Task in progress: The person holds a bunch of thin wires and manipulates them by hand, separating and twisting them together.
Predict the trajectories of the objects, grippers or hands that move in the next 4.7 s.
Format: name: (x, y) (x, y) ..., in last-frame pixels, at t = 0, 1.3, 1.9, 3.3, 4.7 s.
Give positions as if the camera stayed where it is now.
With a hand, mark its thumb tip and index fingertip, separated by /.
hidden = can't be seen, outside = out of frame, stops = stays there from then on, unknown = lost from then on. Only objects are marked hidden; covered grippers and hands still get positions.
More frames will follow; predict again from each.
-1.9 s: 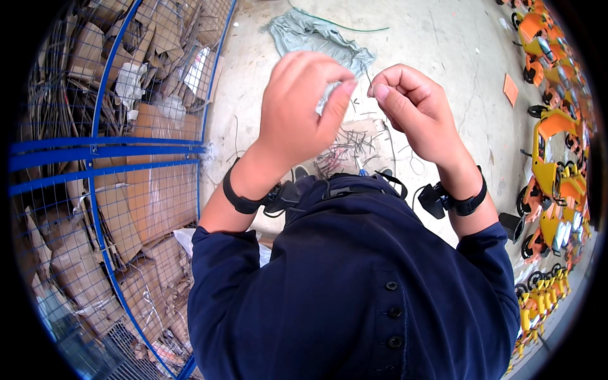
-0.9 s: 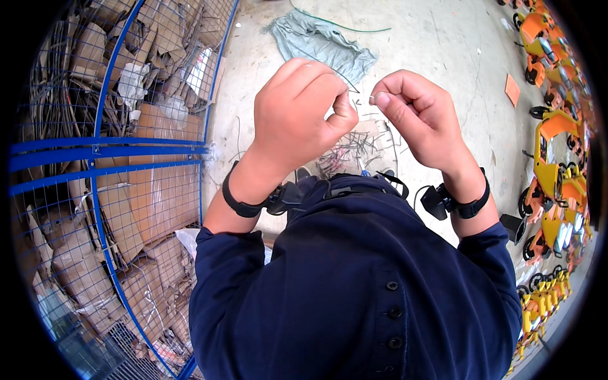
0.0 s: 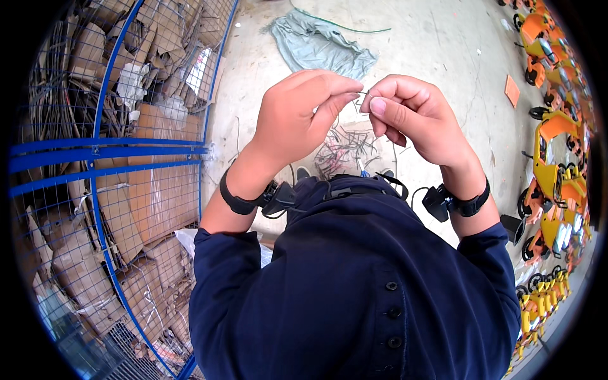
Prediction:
thin dark wire strands: (364, 92) (365, 109) (372, 128) (369, 117) (369, 117)
left hand: (346, 97)/(355, 86) (371, 117)/(344, 120) (358, 117)/(359, 142) (349, 112)/(360, 105) (352, 114)/(359, 108)
right hand: (374, 102)/(368, 111) (372, 121)/(372, 121) (390, 129)/(377, 137) (382, 124)/(371, 136) (378, 127)/(370, 129)

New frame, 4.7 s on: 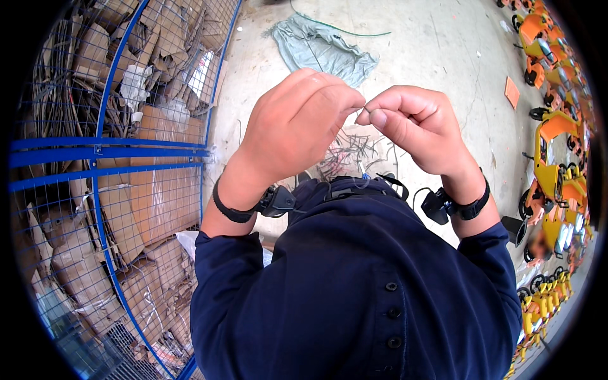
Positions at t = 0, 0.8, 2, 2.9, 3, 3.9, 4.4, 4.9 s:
thin dark wire strands: (366, 108) (364, 99) (358, 94) (363, 102) (363, 102) (354, 102) (364, 104) (356, 105)
left hand: (350, 105)/(355, 99) (346, 97)/(352, 92) (339, 94)/(348, 89) (347, 98)/(352, 93) (347, 99)/(353, 95) (338, 102)/(340, 97) (348, 105)/(356, 92) (344, 106)/(343, 100)
right hand: (375, 118)/(367, 120) (378, 111)/(368, 111) (371, 107)/(367, 101) (373, 109)/(365, 109) (372, 109)/(363, 110) (367, 104)/(365, 99) (382, 111)/(371, 118) (371, 116)/(366, 113)

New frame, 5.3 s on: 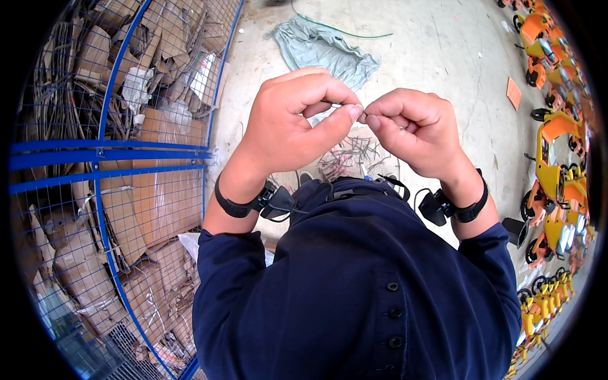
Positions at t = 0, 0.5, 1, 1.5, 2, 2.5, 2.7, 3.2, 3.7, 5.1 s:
thin dark wire strands: (364, 112) (355, 94) (366, 90) (361, 94) (362, 103) (364, 97) (363, 93) (369, 109) (365, 119) (375, 124)
left hand: (351, 111)/(348, 107) (341, 93)/(339, 86) (352, 101)/(358, 91) (348, 105)/(356, 93) (346, 110)/(350, 105) (335, 103)/(339, 96) (340, 116)/(342, 96) (356, 111)/(366, 101) (362, 135)/(344, 117) (365, 123)/(359, 127)
right hand: (372, 124)/(368, 119) (368, 101)/(364, 97) (374, 97)/(368, 102) (371, 108)/(366, 104) (372, 110)/(365, 119) (376, 106)/(367, 116) (381, 103)/(373, 102) (381, 118)/(368, 129) (377, 128)/(365, 130) (407, 126)/(389, 146)

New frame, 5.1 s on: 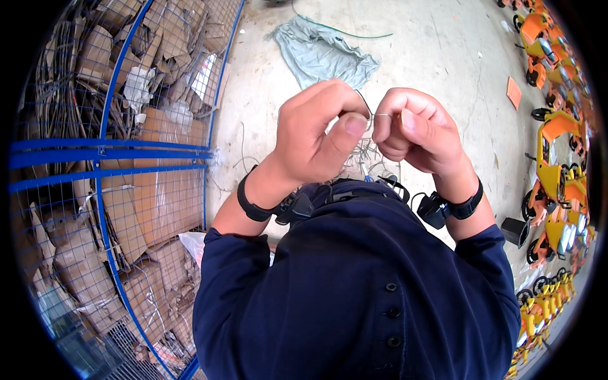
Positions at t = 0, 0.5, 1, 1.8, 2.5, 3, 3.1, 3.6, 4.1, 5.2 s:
thin dark wire strands: (371, 115) (366, 111) (358, 121) (368, 124) (371, 121) (382, 98) (379, 94) (378, 96) (365, 98) (370, 95)
left hand: (360, 114)/(356, 119) (354, 111)/(358, 104) (331, 108)/(331, 113) (366, 123)/(347, 125) (337, 94)/(339, 144) (334, 73)/(335, 128) (330, 70)/(337, 124) (370, 99)/(358, 109) (361, 92)/(355, 112) (320, 80)/(322, 116)
right hand: (403, 116)/(385, 137) (379, 117)/(374, 118) (383, 134)/(380, 142) (372, 127)/(369, 132) (412, 127)/(397, 145) (433, 101)/(420, 109) (425, 96)/(409, 104) (393, 104)/(381, 118) (375, 100)/(371, 118) (414, 82)/(424, 116)

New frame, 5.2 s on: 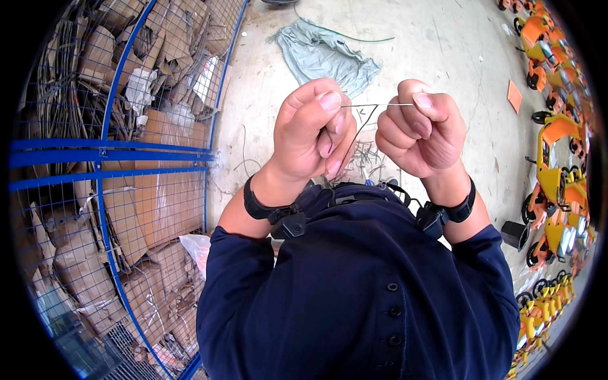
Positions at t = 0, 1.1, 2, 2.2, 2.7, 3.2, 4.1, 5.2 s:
thin dark wire strands: (376, 105) (387, 122) (377, 121) (377, 117) (376, 111) (369, 115) (374, 104) (355, 114)
left hand: (328, 90)/(329, 125) (370, 128)/(378, 100) (360, 122)/(369, 113) (360, 122)/(370, 109) (374, 134)/(366, 117) (363, 121)/(357, 120) (352, 88)/(364, 107) (367, 118)/(344, 114)
right hand: (419, 93)/(428, 126) (409, 131)/(405, 143) (400, 121)/(383, 135) (394, 121)/(376, 135) (378, 130)/(371, 134) (371, 132)/(368, 137) (385, 134)/(369, 132) (367, 121)/(362, 118)

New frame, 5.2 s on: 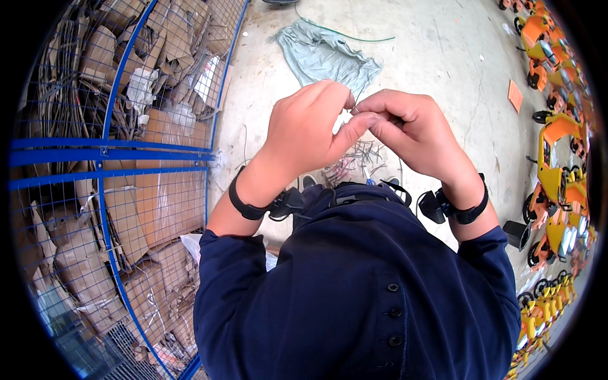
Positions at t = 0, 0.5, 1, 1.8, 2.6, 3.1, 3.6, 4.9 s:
thin dark wire strands: (355, 110) (366, 112) (369, 131) (369, 114) (371, 128) (370, 109) (368, 97) (379, 103)
left hand: (367, 114)/(345, 111) (365, 120)/(344, 131) (353, 104)/(344, 149) (368, 122)/(353, 121) (362, 134)/(359, 130) (364, 112)/(358, 117) (364, 105)/(351, 118) (343, 94)/(343, 127)
right hand: (368, 117)/(362, 115) (370, 135)/(365, 139) (398, 140)/(381, 149) (374, 131)/(375, 127) (378, 138)/(377, 138) (374, 118)/(373, 127) (374, 107)/(371, 105) (420, 103)/(414, 112)

